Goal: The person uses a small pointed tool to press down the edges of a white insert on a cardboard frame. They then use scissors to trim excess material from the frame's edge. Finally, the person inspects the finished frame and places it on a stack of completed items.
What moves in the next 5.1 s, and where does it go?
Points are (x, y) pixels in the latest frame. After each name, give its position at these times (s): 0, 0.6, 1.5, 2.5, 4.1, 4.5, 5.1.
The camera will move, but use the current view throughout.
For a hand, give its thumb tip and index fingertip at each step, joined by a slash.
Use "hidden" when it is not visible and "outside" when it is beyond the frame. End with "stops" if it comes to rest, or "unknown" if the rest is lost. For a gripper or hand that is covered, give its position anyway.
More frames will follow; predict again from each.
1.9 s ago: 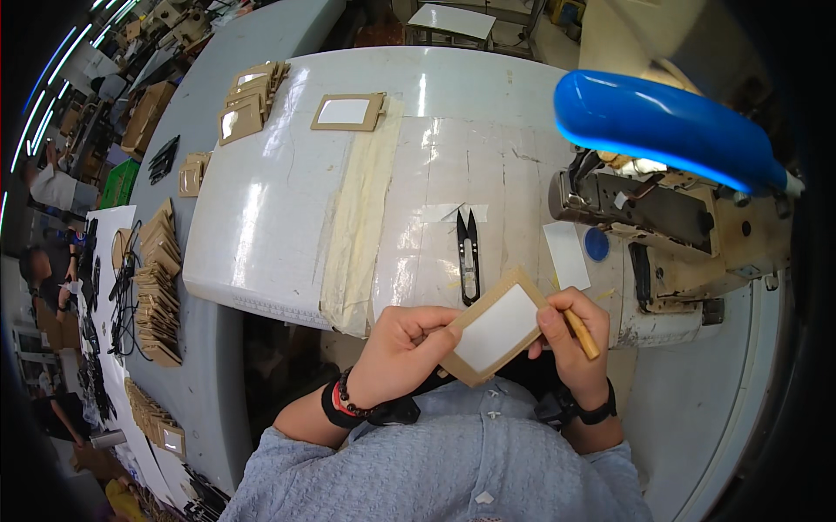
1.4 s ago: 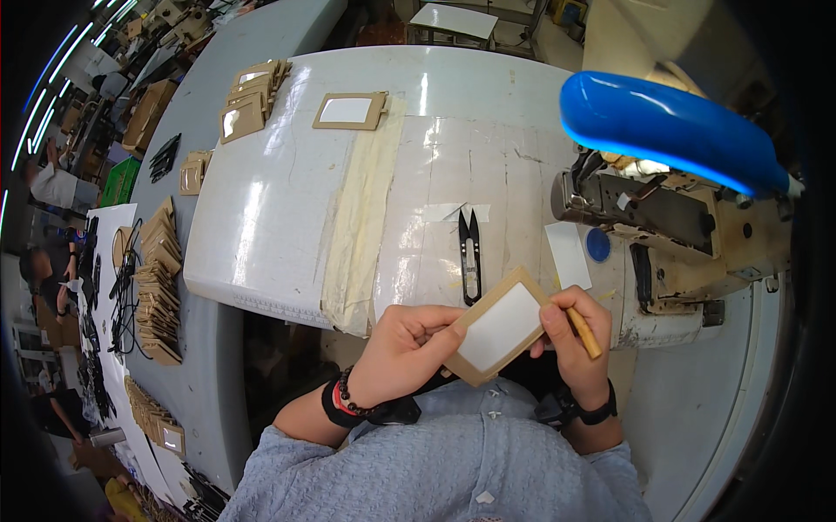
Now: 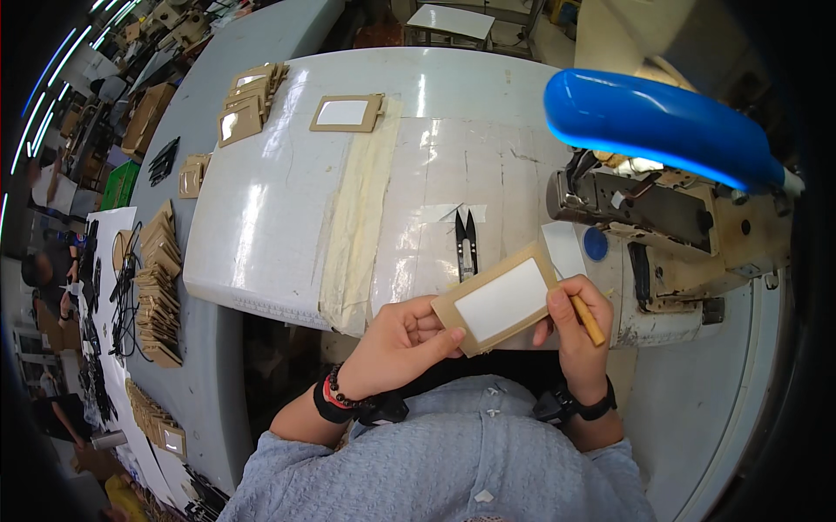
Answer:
tan card holder with white insert: (499, 299) (472, 300) (468, 322) (449, 292) (450, 330) (452, 329) (457, 330)
awl with wooden handle: (584, 316) (569, 320) (560, 330) (541, 322) (532, 333) stops
left hand: (458, 331)/(472, 310) (418, 299)/(429, 277) (419, 304)/(433, 288) (441, 292)/(453, 271) (456, 326)/(460, 290) (458, 328)/(463, 289) (462, 331)/(466, 293)
right hand: (551, 293)/(545, 301) (544, 299)/(530, 292) (527, 318)/(520, 317) (510, 303)/(502, 304) (486, 330)/(493, 329) stops

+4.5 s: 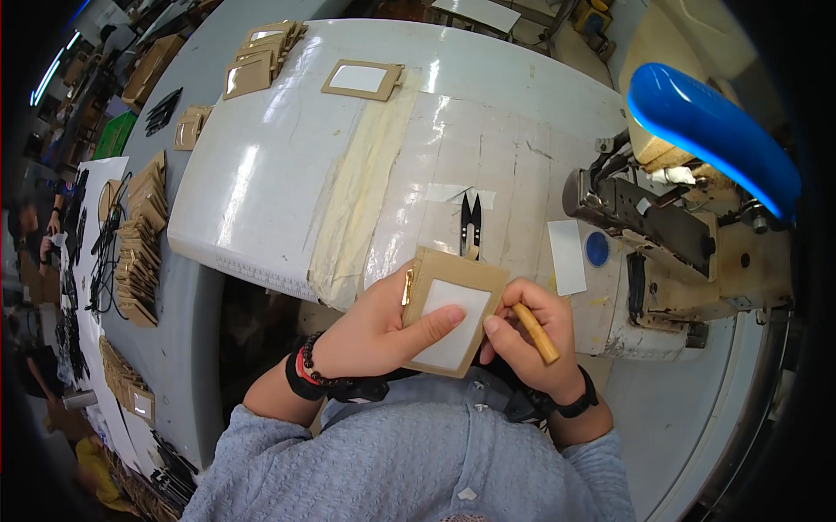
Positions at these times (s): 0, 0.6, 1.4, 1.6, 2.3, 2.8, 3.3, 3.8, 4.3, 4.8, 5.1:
tan card holder with white insert: (451, 315) (455, 317) (455, 315) (457, 316) (462, 322) (468, 320) (247, 207) (260, 124) (368, 82) (360, 82) (360, 82)
awl with wooden handle: (533, 330) (534, 330) (533, 332) (535, 334) (543, 328) (550, 323) (613, 323) (606, 305) (600, 309) (608, 303) (610, 300)
left hand: (459, 314)/(466, 275) (462, 318)/(468, 279) (459, 315)/(468, 279) (461, 317)/(470, 280) (469, 327)/(475, 287) (467, 327)/(472, 295) (249, 224)/(255, 229) (248, 109)/(251, 126) (346, 66)/(332, 58) (174, 213)/(176, 214) (159, 300)/(129, 311)
right hand: (489, 321)/(492, 320) (489, 321)/(496, 322) (486, 325)/(493, 320) (488, 324)/(495, 319) (500, 318)/(498, 311) (512, 304)/(510, 301) (608, 281)/(585, 270) (604, 269)/(584, 269) (597, 271)/(579, 276) (604, 270)/(581, 268) (608, 267)/(583, 265)

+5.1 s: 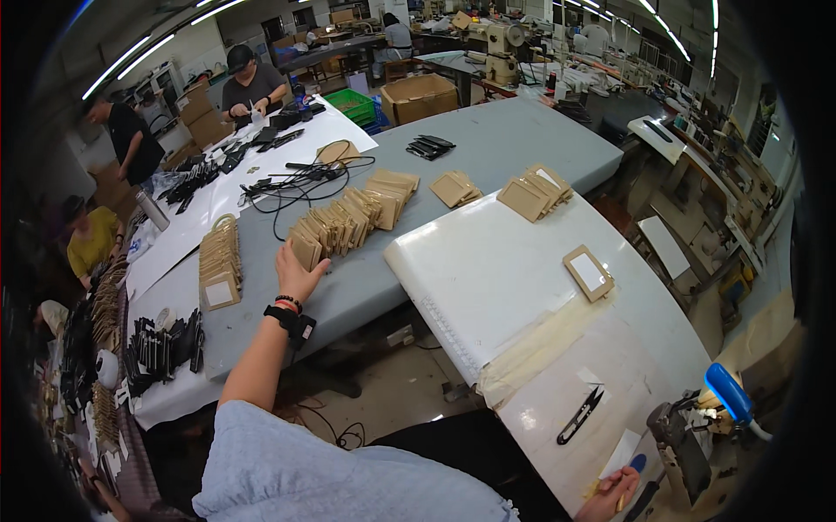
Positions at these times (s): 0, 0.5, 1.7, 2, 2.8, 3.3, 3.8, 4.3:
tan card holder with empty clear window: (304, 249) (303, 248) (598, 395) (621, 385) (630, 411) (627, 401) (632, 382) (633, 428)
awl with wooden handle: (622, 500) (620, 504) (610, 508) (595, 503) (547, 479) (538, 479) (545, 475) (556, 480)
left hand: (322, 260)/(291, 238) (311, 265)/(295, 235) (583, 391)/(589, 384) (607, 389)/(610, 378) (614, 415)/(632, 404) (618, 392)/(618, 389) (615, 382)/(619, 375) (608, 431)/(631, 421)
right hand: (637, 476)/(621, 471) (637, 478)/(619, 474) (619, 486)/(609, 478) (537, 471)/(548, 465) (545, 451)/(558, 445) (537, 448)/(546, 450) (537, 444)/(555, 443) (538, 451)/(562, 443)

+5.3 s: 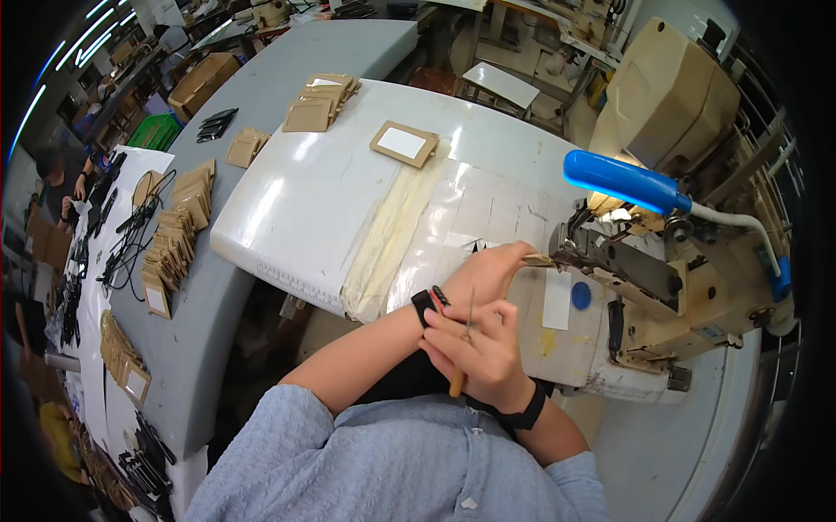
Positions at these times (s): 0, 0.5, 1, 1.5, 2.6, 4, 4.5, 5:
tan card holder with empty clear window: (536, 260) (508, 250) (501, 235) (508, 235) (498, 189) (464, 260) stops
awl with wooden handle: (458, 376) (455, 363) (465, 366) (460, 372) (479, 338) (519, 279) (559, 293) (559, 293)
left hand: (521, 269)/(529, 254) (486, 241)/(494, 239) (480, 233)/(484, 227) (486, 229)/(492, 225) (471, 209)/(471, 195) (523, 396)/(534, 366) (535, 437)/(544, 395) (518, 416)/(528, 385)
right hand: (443, 347)/(440, 334) (423, 347)/(441, 336) (430, 345)/(462, 342) (424, 353)/(455, 354) (431, 349)/(467, 310) (536, 298)/(541, 271) (537, 297)/(539, 276) (528, 301)/(533, 290)

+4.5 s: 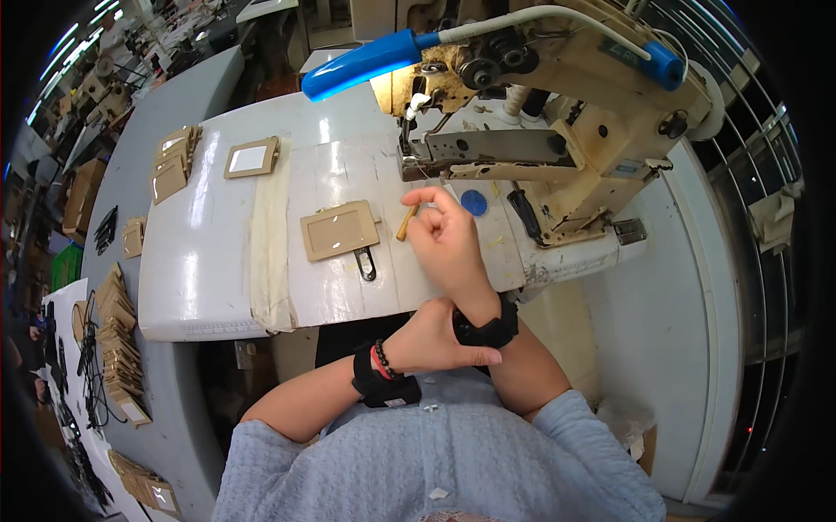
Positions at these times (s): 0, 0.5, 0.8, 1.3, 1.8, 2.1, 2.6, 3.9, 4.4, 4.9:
left hand: (496, 356)/(484, 313) (467, 344)/(463, 312) (464, 342)/(463, 314) (464, 334)/(456, 312) (465, 318)/(466, 300) (474, 316)/(469, 299) (475, 335)/(465, 299) (490, 333)/(478, 303) (483, 330)/(472, 290) (436, 330)/(425, 304)
right hand: (416, 227)/(407, 207) (410, 235)/(406, 222) (404, 228)/(405, 221) (397, 230)/(399, 220) (392, 221)/(394, 213) (414, 204)/(416, 198) (401, 220)/(394, 210) (391, 233)/(387, 226) (388, 242)/(385, 231) (391, 259)/(386, 248)

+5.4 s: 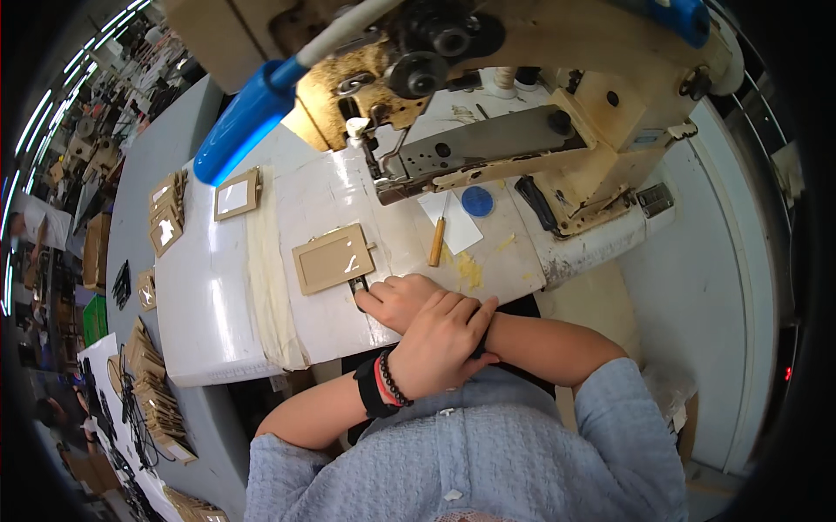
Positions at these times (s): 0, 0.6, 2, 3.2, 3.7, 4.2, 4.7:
tan card holder with empty clear window: (333, 258) (333, 258) (414, 326) (421, 335) (417, 341) stops
left hand: (489, 361)/(493, 300) (365, 317)/(342, 268) (378, 340)/(398, 327) (392, 320)/(394, 307) (389, 323)/(390, 318) stops
right hand: (379, 310)/(378, 300) (398, 296)/(393, 274) (462, 313)/(449, 306) (446, 305)/(440, 303) (433, 309)/(434, 312) stops

